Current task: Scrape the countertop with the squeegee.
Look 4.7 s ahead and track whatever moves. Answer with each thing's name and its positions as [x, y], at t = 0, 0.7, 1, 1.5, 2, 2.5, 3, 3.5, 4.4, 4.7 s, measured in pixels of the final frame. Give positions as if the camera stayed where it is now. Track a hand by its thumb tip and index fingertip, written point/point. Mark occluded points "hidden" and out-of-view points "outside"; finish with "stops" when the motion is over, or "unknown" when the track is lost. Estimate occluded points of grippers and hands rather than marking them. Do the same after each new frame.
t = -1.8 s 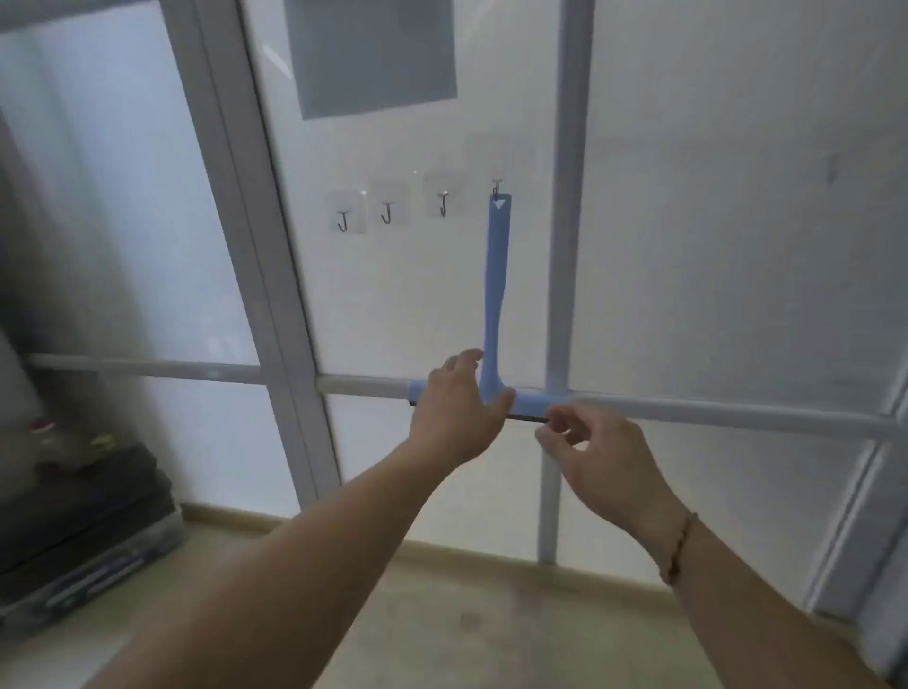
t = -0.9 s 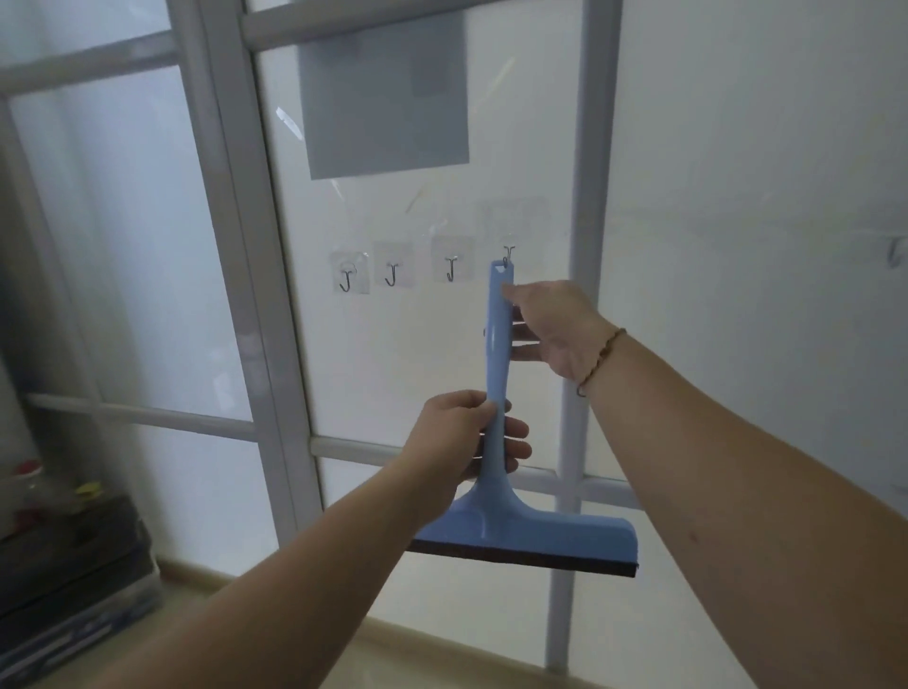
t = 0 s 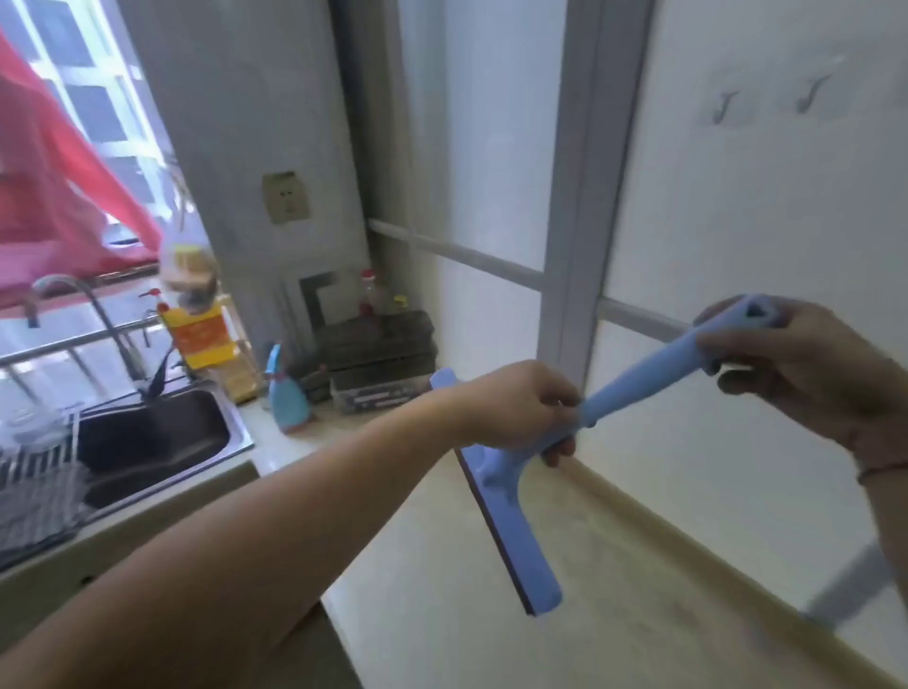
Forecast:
light blue squeegee: [553, 429] outside hidden hidden hidden hidden hidden hidden hidden hidden
left hand: [566, 413]/[581, 435] outside unknown
right hand: [703, 338]/[694, 330] outside unknown

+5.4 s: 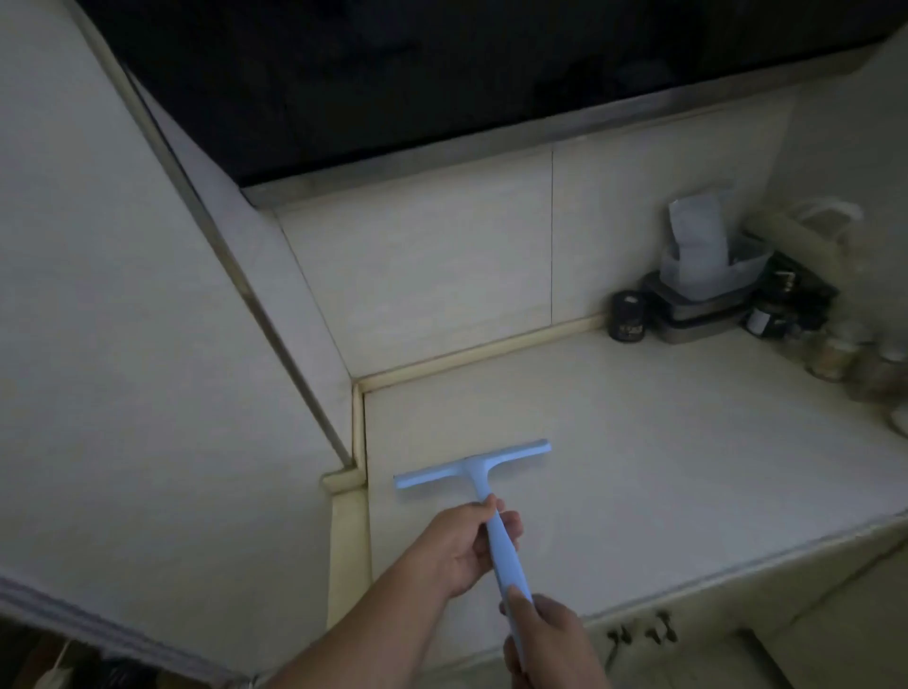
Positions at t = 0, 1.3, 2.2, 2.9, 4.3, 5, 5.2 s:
light blue squeegee: [487, 500] [539, 416] [587, 531] [610, 432] [639, 430] [708, 514] [717, 495]
left hand: [497, 505]/[506, 512] [543, 424]/[551, 429] [595, 541]/[607, 550] [612, 434]/[620, 438] [642, 438]/[651, 446] [710, 524]/[717, 533] [711, 498]/[720, 509]
right hand: [506, 581]/[499, 629] [565, 467]/[565, 498] [624, 621]/[625, 663] [656, 485]/[648, 519] [683, 488]/[683, 519] [777, 607]/[776, 646] [792, 568]/[800, 620]

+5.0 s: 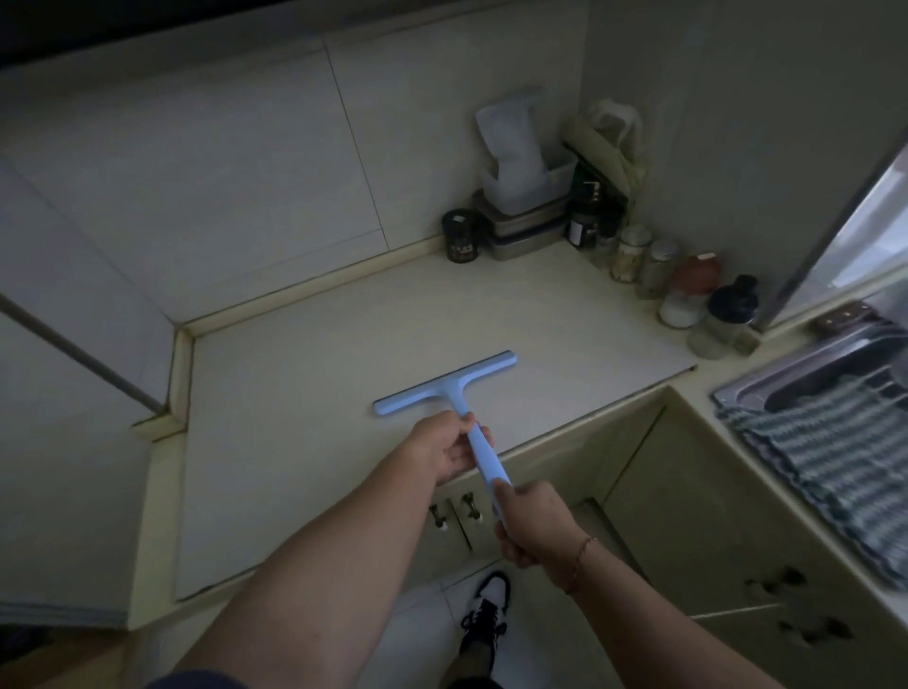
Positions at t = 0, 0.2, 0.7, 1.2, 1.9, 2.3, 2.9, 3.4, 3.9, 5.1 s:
light blue squeegee: [464, 413] [470, 396] [491, 279] [486, 282] [543, 372] [562, 393] [548, 266] [547, 267] [581, 303] [489, 308]
left hand: [475, 422]/[480, 428] [479, 399]/[486, 408] [498, 282]/[501, 286] [493, 293]/[496, 294] [552, 385]/[557, 389] [571, 404]/[574, 408] [555, 274]/[556, 280] [554, 276]/[556, 285] [588, 319]/[593, 321] [501, 317]/[503, 319]
right hand: [498, 482]/[492, 512] [503, 449]/[501, 489] [515, 309]/[511, 338] [507, 321]/[505, 347] [587, 429]/[595, 470] [610, 456]/[625, 504] [586, 292]/[582, 322] [582, 295]/[579, 327] [627, 344]/[623, 373] [526, 351]/[526, 385]

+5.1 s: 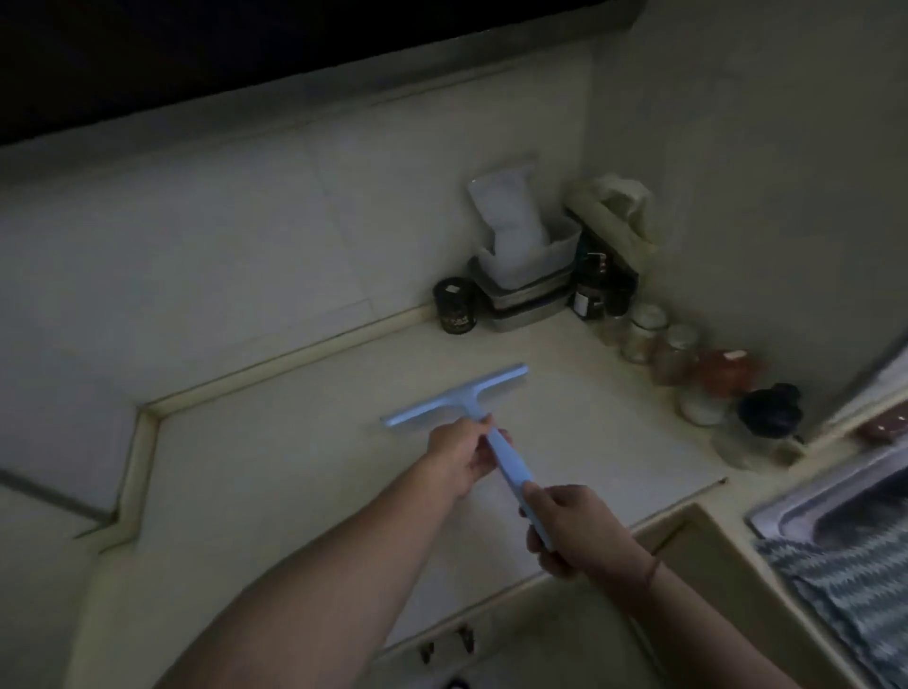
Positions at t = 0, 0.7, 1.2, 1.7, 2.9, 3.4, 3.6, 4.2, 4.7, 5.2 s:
light blue squeegee: [481, 418] [377, 358] [412, 432] [472, 553] [185, 427] [178, 532] [166, 615] outside [272, 423] [306, 379]
left hand: [496, 422]/[498, 427] [388, 364]/[390, 369] [429, 441]/[431, 446] [492, 557]/[498, 570] [205, 430]/[208, 435] [201, 536]/[208, 542] [195, 615]/[194, 628] outside [292, 421]/[294, 428] [317, 387]/[325, 391]
right hand: [525, 482]/[525, 525] [395, 403]/[393, 426] [441, 499]/[439, 533] [524, 663]/outside [188, 486]/[178, 516] [178, 630]/[169, 672] outside outside [288, 478]/[285, 512] [318, 431]/[311, 460]

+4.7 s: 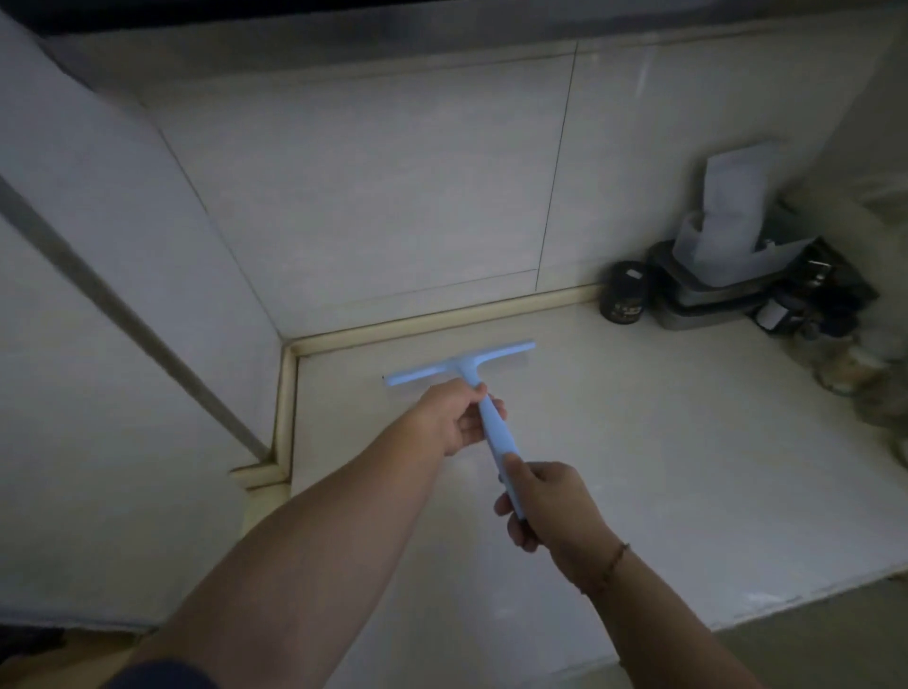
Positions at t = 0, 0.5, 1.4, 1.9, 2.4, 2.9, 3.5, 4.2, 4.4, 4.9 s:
light blue squeegee: [478, 391] [483, 346] [519, 501] [554, 624] [578, 587] [575, 347] [580, 372] [741, 608] [765, 614] [786, 398]
left hand: [486, 391]/[493, 399] [487, 356]/[493, 362] [525, 507]/[534, 521] [563, 625]/[574, 648] [575, 584]/[591, 598] [579, 348]/[588, 356] [582, 386]/[591, 390] [738, 618]/[753, 632] [751, 608]/[762, 623] [778, 402]/[786, 409]
right hand: [511, 457]/[499, 493] [505, 406]/[497, 436] [550, 613]/[550, 660] outside outside [614, 393]/[608, 430] [613, 443]/[618, 479] outside outside [855, 473]/[845, 516]

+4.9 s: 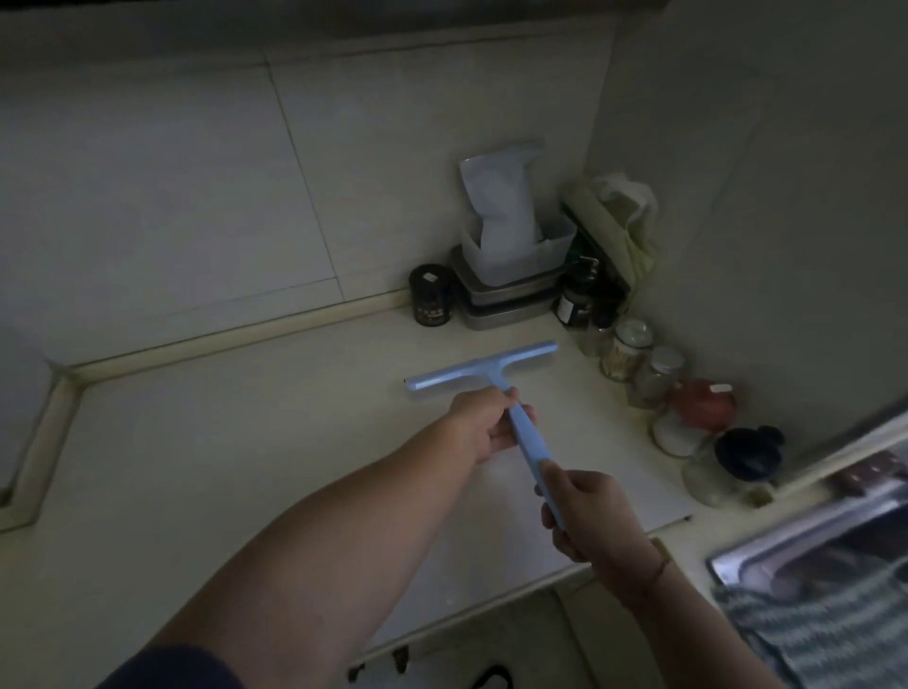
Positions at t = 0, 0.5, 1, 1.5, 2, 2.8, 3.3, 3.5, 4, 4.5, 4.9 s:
light blue squeegee: [508, 392] [515, 365] [582, 477] [606, 498] [463, 358] [535, 541] [327, 384] [305, 352] [329, 468] [326, 556] [200, 389]
left hand: [516, 396]/[519, 403] [522, 374]/[524, 381] [587, 491]/[599, 500] [612, 505]/[615, 509] [463, 363]/[473, 365] [548, 550]/[555, 558] [344, 382]/[347, 389] [320, 351]/[325, 359] [352, 475]/[352, 484] [357, 552]/[357, 570] [223, 385]/[225, 395]
right hand: [545, 461]/[538, 504] [546, 424]/[545, 458] [639, 577]/[659, 659] [669, 606]/outside [477, 407]/[476, 453] [600, 674]/outside [348, 440]/[335, 482] [324, 394]/[316, 429] [349, 559]/[343, 614] outside [210, 441]/[198, 480]

